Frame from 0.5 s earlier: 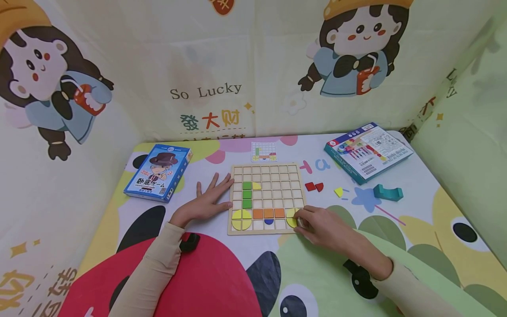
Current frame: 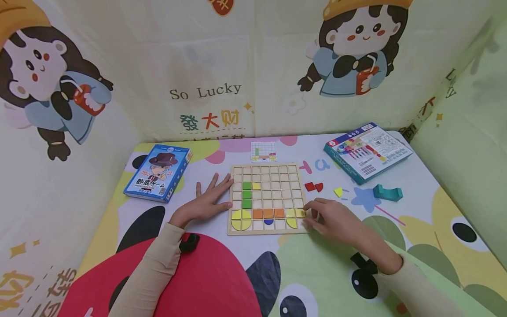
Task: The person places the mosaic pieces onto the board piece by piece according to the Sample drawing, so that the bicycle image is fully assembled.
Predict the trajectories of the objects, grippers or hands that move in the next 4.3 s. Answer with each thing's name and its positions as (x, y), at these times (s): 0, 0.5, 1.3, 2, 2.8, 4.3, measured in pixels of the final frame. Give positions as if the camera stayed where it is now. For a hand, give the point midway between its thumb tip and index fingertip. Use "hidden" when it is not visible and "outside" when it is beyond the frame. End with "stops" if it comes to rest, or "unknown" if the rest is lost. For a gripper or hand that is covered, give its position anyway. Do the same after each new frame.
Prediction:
right hand: (305, 220) (329, 201) (340, 196) stops

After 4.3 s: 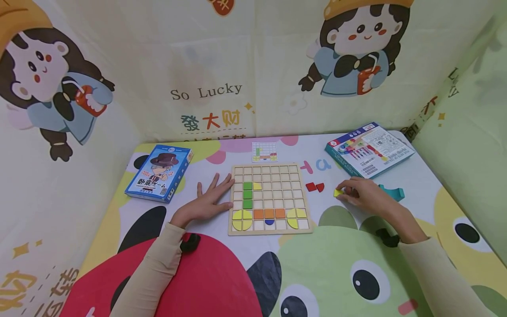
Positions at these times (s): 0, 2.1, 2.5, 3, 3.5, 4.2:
yellow quarter-circle tile: (337, 193) (304, 221) stops
right hand: (339, 198) (305, 228) (304, 229) (303, 229) (303, 229) (314, 200)

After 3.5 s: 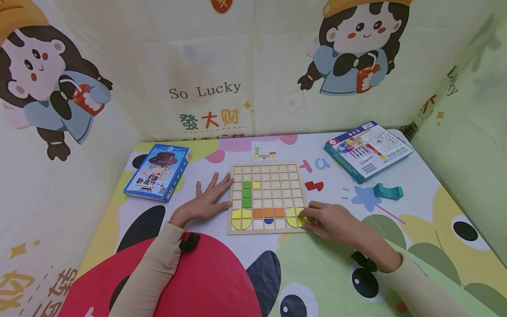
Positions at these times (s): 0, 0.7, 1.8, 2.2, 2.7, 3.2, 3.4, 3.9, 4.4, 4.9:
red square tile: (310, 186) (310, 186) (310, 186) (310, 186) (311, 188) (306, 196) (303, 199) (299, 201) stops
right hand: (303, 228) (314, 199) (314, 188) (314, 188) (315, 191) (311, 200) (308, 203) (302, 206) stops

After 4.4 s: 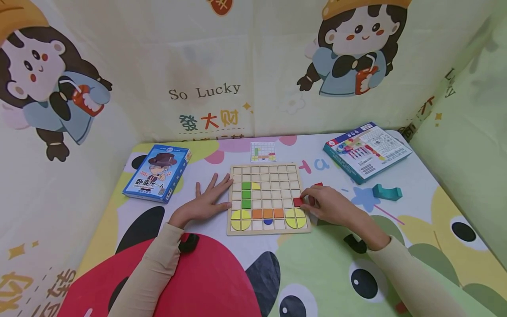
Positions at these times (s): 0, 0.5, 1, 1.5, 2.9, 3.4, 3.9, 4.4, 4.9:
right hand: (301, 207) (301, 208) (307, 200) (318, 191) stops

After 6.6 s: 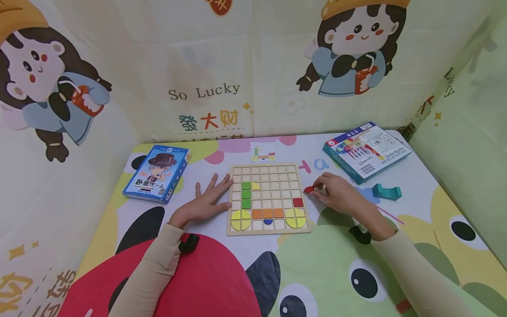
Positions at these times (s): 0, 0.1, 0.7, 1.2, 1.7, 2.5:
red quarter-circle tile: (309, 189) (307, 190) (294, 200) (288, 203) (288, 203) hidden
right hand: (314, 195) (312, 196) (299, 204) (292, 207) (291, 207) unknown

